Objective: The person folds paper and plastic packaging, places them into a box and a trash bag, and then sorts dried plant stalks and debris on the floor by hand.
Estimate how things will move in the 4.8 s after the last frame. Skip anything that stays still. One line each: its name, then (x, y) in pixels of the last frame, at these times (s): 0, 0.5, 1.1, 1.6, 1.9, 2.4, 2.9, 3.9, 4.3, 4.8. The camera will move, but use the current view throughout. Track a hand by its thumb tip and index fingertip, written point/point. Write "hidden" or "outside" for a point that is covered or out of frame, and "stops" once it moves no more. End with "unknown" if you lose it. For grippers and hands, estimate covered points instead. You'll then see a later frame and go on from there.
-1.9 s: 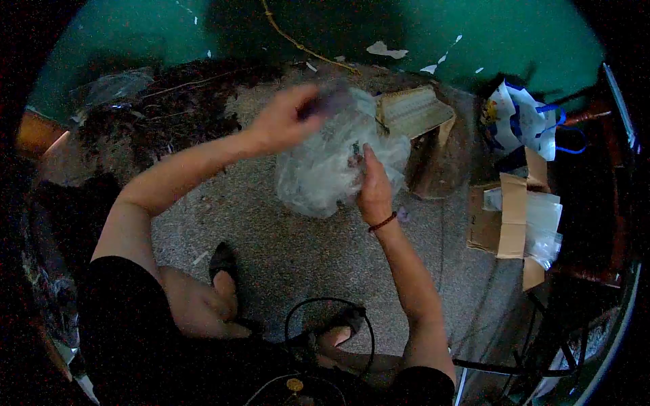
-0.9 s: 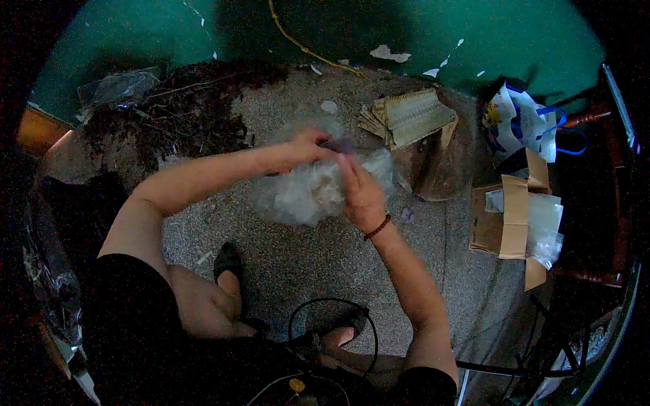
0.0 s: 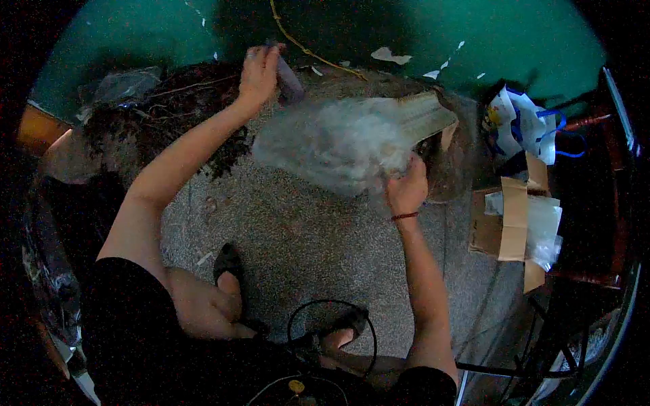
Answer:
crumpled translucent plastic bundle: (340, 145) (309, 148) (315, 154) (541, 157) (568, 200) (546, 214) stops
large clear plastic bag: (122, 88) (122, 88) (122, 88) (122, 88) (122, 88) (122, 88) (122, 88) (87, 98) (127, 67) (263, 79)
left hand: (275, 50)/(280, 46) (331, 132)/(333, 129) (333, 150)/(336, 144) (332, 142)/(337, 138) (301, 209)/(300, 206) (301, 214)/(296, 212) (178, 74)/(145, 100) (120, 96)/(122, 95) (187, 96)/(194, 91) (252, 127)/(256, 95)
right hand: (390, 166)/(411, 153) (335, 187)/(353, 147) (332, 189)/(321, 180) (515, 171)/(525, 169) (553, 221)/(560, 224) (542, 207)/(548, 207) (495, 172)/(500, 166) (386, 192)/(391, 189) (319, 123)/(330, 106) (354, 122)/(351, 115)

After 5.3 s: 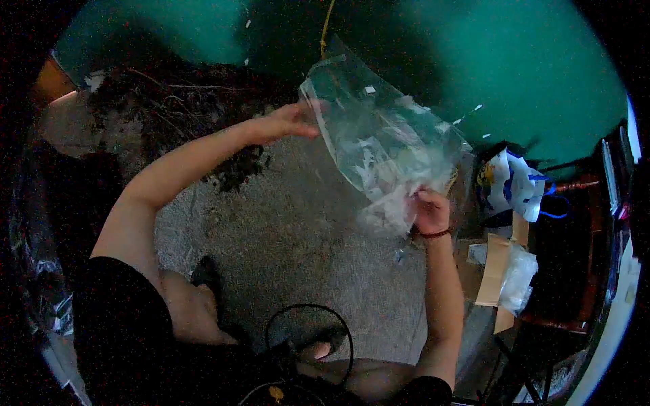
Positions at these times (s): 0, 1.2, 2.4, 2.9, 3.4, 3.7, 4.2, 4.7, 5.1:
large clear plastic bag: (384, 142) (335, 198) (323, 215) (308, 209) (348, 148) (388, 149) (357, 197) (349, 199) (374, 164)
left hand: (315, 132)/(322, 101) (327, 177)/(319, 172) (281, 162)/(276, 169) (276, 137)/(280, 136) (310, 130)/(311, 128) (323, 156)/(328, 153) (308, 146)/(322, 146) (336, 131)/(367, 115) (306, 110)/(321, 121)
right hand: (428, 196)/(421, 187) (387, 228)/(390, 221) (377, 230)/(375, 228) (413, 223)/(410, 215) (442, 216)/(438, 216) (514, 174)/(513, 166) (394, 218)/(400, 202) (390, 204)/(388, 198) (422, 192)/(416, 190)

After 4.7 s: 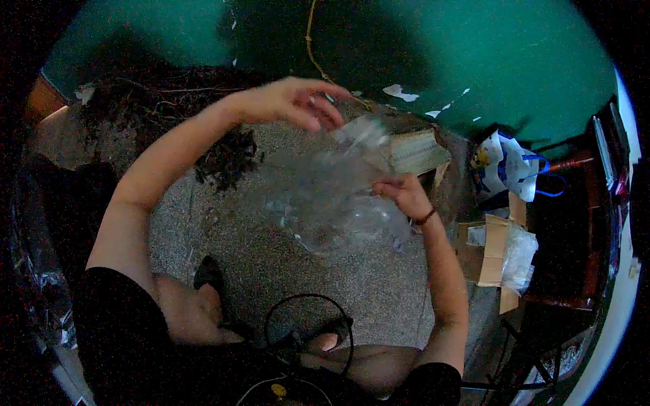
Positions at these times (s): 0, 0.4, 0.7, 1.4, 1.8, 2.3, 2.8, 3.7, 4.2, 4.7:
large clear plastic bag: (340, 188) (359, 153) (364, 181) (367, 219) (355, 235) (359, 221) (366, 237) (406, 204) (489, 252) (474, 270)
left hand: (321, 130)/(347, 113) (296, 113)/(311, 120) (322, 152)/(325, 153) (315, 159)/(323, 159) (346, 218)/(344, 210) (372, 200)/(371, 197) (364, 202)/(369, 182) (366, 173)/(362, 163) (316, 199)/(314, 195) (302, 210)/(300, 208)
right hand: (378, 189)/(377, 185) (407, 177)/(402, 175) (412, 194)/(404, 189) (426, 214)/(425, 213) (405, 202)/(398, 200) (360, 220)/(390, 180) (377, 228)/(384, 216) (427, 222)/(430, 208) (500, 268)/(499, 266) (488, 281)/(499, 275)

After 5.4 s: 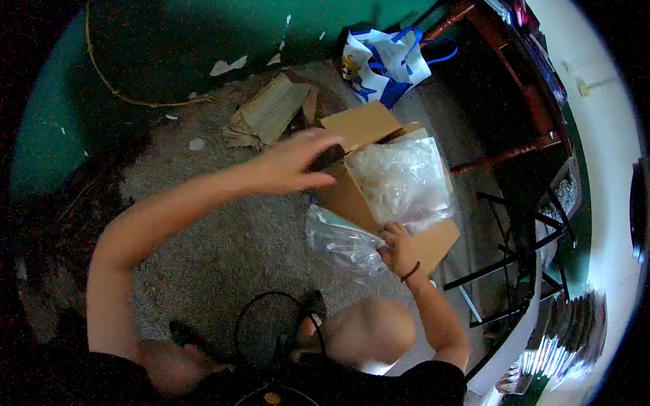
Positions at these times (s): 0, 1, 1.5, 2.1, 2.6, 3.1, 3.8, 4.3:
crumpled translucent plastic bundle: (396, 180) (340, 83) (97, 205) hidden hidden hidden hidden hidden
large clear plastic bag: (345, 242) (425, 186) hidden hidden hidden hidden hidden (421, 195)
open cardboard box: (381, 193) (296, 236) stops
left hand: (327, 182)/(340, 138) (294, 79)/(289, 66) (98, 181)/(95, 157) unknown
right hand: (382, 249)/(382, 234) (458, 196)/(457, 195) (345, 177)/(346, 177) (272, 161)/(265, 144) (268, 203)/(265, 196) (254, 220)/(254, 214) (274, 230)/(274, 226) (291, 228)/(285, 224)

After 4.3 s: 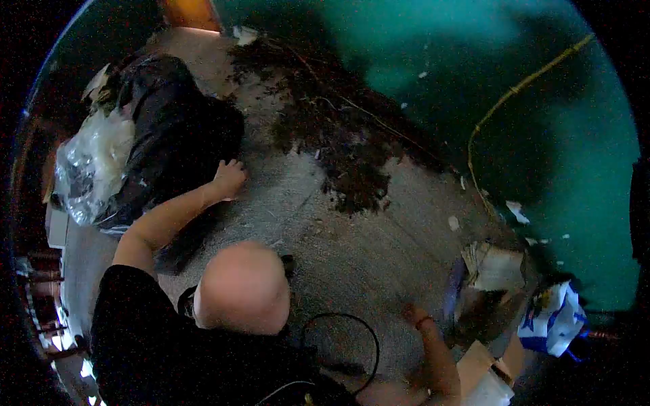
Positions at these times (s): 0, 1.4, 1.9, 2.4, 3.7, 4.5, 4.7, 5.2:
bundle of dried plant stalks: (335, 122) (335, 122) (335, 122) (329, 124) (377, 178) (380, 173) stops
left hand: (239, 192)/(241, 175) (359, 205)/(370, 194) (326, 129)/(287, 124) (320, 124)/(285, 128) (339, 141)/(327, 147) (258, 103)/(239, 86) (260, 104)/(252, 91) (279, 123)/(275, 120)
right hand: (405, 315)/(405, 308) (436, 295)/(446, 286) (428, 293)/(439, 288) (417, 299)/(431, 299) (432, 303)/(444, 299) (437, 303)/(447, 302) stops

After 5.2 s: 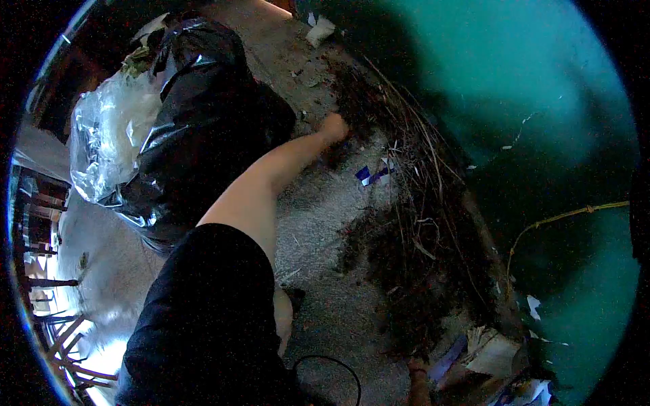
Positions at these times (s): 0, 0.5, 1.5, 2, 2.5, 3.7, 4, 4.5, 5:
bundle of dried plant stalks: (416, 208) (416, 208) (414, 233) (407, 251) (455, 296) (464, 321) stops
single dried leafy stalk: hidden hidden hidden hidden hidden hidden (448, 237) (482, 285) (533, 332)
left hand: (336, 132)/(333, 127) (271, 166)/(276, 151) (398, 175)/(422, 159) (377, 162)/(381, 159) (395, 170)/(417, 153) (379, 225)/(397, 224) (425, 223)/(429, 219) (475, 272)/(476, 262) (561, 325)/(559, 311)
right hand: (429, 345)/(437, 345) (428, 348)/(435, 349) (400, 383)/(398, 383) (395, 373)/(392, 367) (416, 364)/(417, 358) (431, 372)/(434, 370) (440, 370)/(449, 367) (440, 358)/(445, 350) (462, 362)/(463, 353)

